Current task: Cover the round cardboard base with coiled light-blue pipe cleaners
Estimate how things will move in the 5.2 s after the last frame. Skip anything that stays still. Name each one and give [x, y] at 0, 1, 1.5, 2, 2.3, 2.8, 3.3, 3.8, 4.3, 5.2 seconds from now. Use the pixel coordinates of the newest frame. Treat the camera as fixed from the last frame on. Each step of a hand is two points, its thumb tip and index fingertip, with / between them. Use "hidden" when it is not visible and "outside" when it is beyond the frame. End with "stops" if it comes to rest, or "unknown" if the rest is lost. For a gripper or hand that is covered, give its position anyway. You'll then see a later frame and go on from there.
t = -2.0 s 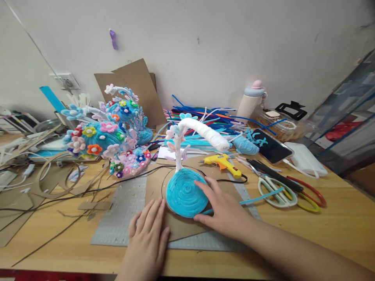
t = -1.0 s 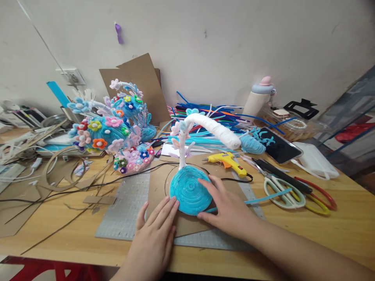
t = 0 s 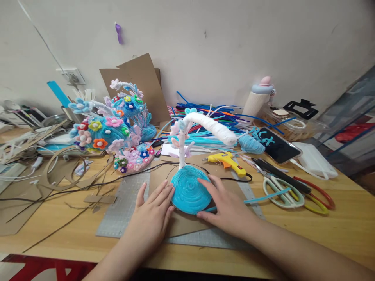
left hand: [171, 206]/[178, 190] [166, 220]/[185, 207] [171, 228]/[186, 207] [194, 226]/[191, 191] [192, 226]/[191, 192] [199, 200]/[204, 175] [208, 197]/[212, 178] [207, 197]/[212, 178] [208, 198]/[211, 178] [187, 211]/[193, 179]
right hand: [202, 212]/[199, 181] [201, 213]/[198, 181] [202, 212]/[199, 181] [201, 213]/[199, 180] [201, 214]/[199, 181] [199, 212]/[207, 168] [200, 212]/[210, 167] [200, 212]/[207, 167] stops

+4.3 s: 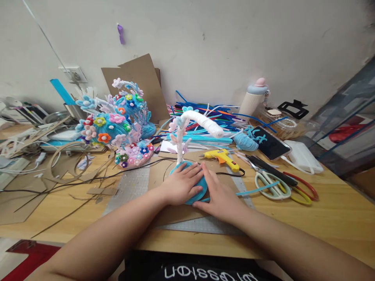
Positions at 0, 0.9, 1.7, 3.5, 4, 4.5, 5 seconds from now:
round cardboard base with blue coil and white stem: [189, 183] [187, 183] [187, 183] [187, 210] [189, 210] [190, 211] [187, 214]
light-blue pipe cleaner: [251, 191] [251, 191] [251, 191] [217, 254] [223, 255] [227, 261] [230, 269]
left hand: [203, 189]/[207, 172] [183, 201]/[189, 172] [178, 210]/[173, 165] [168, 241]/[179, 219] [168, 239]/[180, 218] [169, 242]/[181, 222] [172, 243]/[190, 231]
right hand: [195, 202]/[202, 162] [195, 202]/[201, 162] [203, 181]/[209, 159] unknown

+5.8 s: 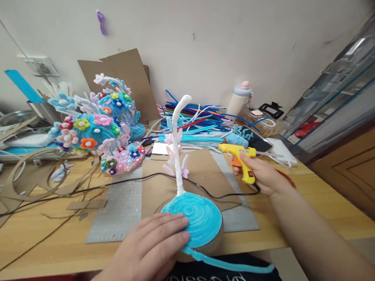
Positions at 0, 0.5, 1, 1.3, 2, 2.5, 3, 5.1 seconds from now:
round cardboard base with blue coil and white stem: [191, 220] [182, 206] [174, 198] [173, 199] [172, 200] [173, 202] [172, 202] [171, 194]
yellow hot glue gun: [239, 156] [219, 161] [218, 160] [218, 160] [218, 160] [218, 160] [218, 160] hidden
light-blue pipe cleaner: [230, 267] [224, 244] [201, 231] [208, 214] [200, 193] [197, 184] [186, 176] [177, 220]
left hand: [172, 251]/[187, 234] [161, 229]/[179, 215] [164, 221]/[180, 209] [161, 220]/[179, 210] [163, 226]/[183, 221] [166, 229]/[185, 225] [167, 229]/[186, 225] [161, 219]/[170, 221]
right hand: [237, 156]/[233, 161] [227, 168]/[223, 162] [223, 247]/[212, 234] [229, 207]/[226, 210] [205, 179]/[207, 187] [198, 174]/[200, 179] [184, 178]/[184, 176] unknown

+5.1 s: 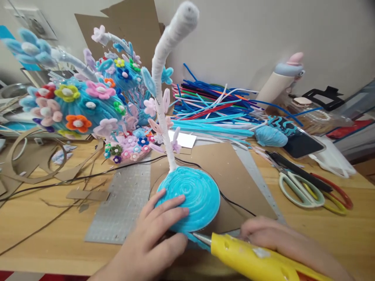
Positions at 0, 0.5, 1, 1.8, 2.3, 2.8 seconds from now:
yellow hot glue gun: hidden [246, 263] [244, 264] [259, 264] [268, 261] hidden
left hand: [174, 234]/[187, 238] [169, 231]/[189, 225] [170, 231]/[190, 219] [168, 228]/[188, 217] [166, 227]/[186, 216] [161, 225]/[182, 213]

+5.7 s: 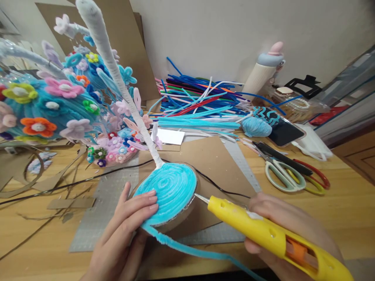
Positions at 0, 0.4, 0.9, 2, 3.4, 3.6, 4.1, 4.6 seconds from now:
yellow hot glue gun: [272, 236] [271, 242] [268, 233] [259, 204] [254, 191] [250, 189] [239, 180] [229, 171]
left hand: [141, 222]/[158, 208] [140, 222]/[157, 208] [140, 222]/[158, 207] [137, 224]/[156, 210] [140, 228]/[156, 212] [141, 227]/[158, 212] [141, 228]/[158, 215] [141, 228]/[158, 215]
right hand: [238, 237]/[253, 232] [240, 244]/[246, 228] [238, 241]/[249, 231] [235, 205]/[252, 215] [238, 195]/[252, 209] [233, 192]/[248, 204] [224, 183]/[235, 191] [219, 176]/[218, 171]

